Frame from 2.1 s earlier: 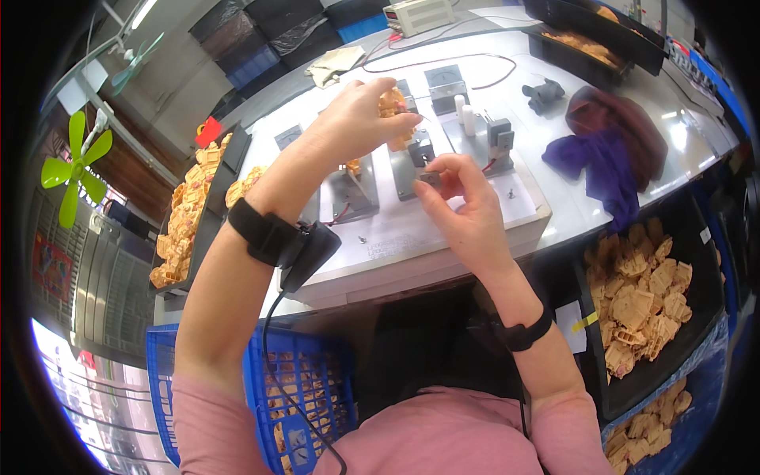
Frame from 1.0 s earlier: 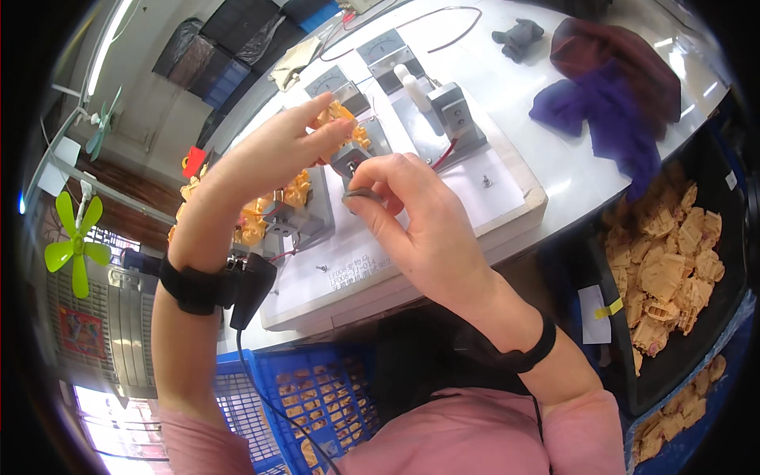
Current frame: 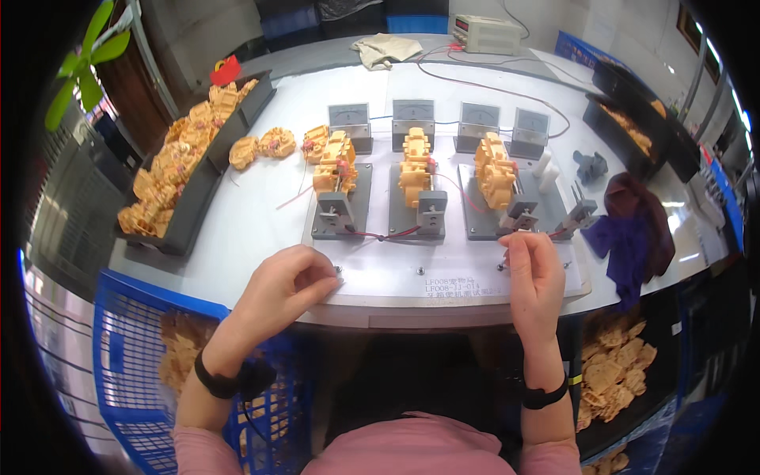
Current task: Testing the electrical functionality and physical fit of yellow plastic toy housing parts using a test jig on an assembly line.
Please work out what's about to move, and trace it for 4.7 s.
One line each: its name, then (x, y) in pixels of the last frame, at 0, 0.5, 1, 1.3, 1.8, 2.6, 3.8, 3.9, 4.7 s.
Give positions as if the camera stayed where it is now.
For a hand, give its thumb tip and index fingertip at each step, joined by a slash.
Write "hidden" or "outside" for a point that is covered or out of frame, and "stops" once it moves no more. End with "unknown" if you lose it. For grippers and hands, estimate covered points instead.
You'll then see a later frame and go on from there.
left hand: (332, 281)/(327, 276) (341, 287)/(334, 277) (344, 285)/(335, 277) (343, 283)/(337, 275) (345, 282)/(338, 274) (350, 280)/(345, 271) (349, 278)/(343, 270) (349, 278)/(343, 270) (344, 283)/(336, 274)
right hand: (510, 243)/(506, 244) (435, 274)/(437, 262) (435, 268)/(441, 263) (439, 266)/(444, 262) (441, 266)/(444, 260) (448, 261)/(450, 257) (449, 258)/(450, 255) (448, 259)/(449, 255) (441, 263)/(443, 258)

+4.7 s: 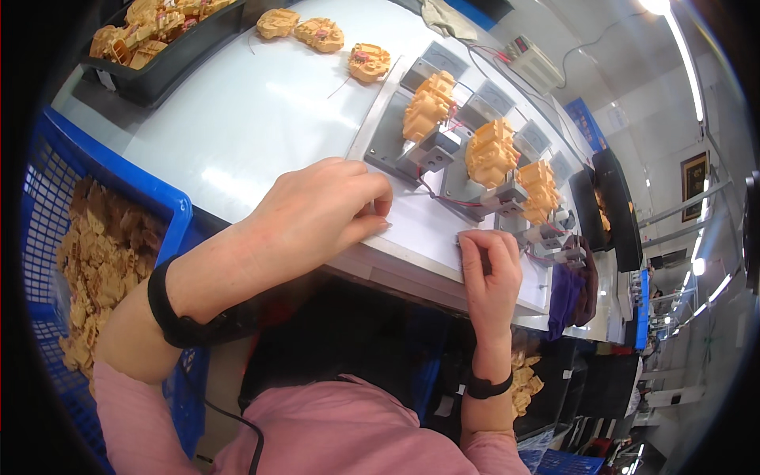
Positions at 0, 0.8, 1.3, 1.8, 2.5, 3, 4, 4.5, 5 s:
right hand: (463, 243)/(468, 239) (555, 276)/(552, 268) (519, 268)/(519, 260) (540, 261)/(542, 257) (502, 266)/(511, 264) (502, 249)/(509, 239) (480, 236)/(486, 225) (502, 215)/(493, 229) (522, 201)/(500, 225)

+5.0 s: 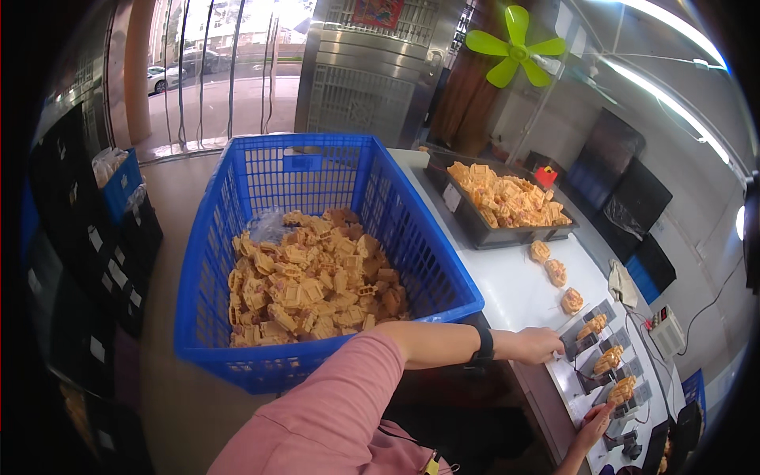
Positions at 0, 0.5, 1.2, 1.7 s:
left hand: (551, 358)/(556, 356) (567, 341)/(555, 351) (537, 335)/(552, 315) (523, 306)/(528, 292)
right hand: (612, 403)/(592, 419) (616, 402)/(597, 417) (481, 432)/(503, 418) (499, 440)/(514, 437)

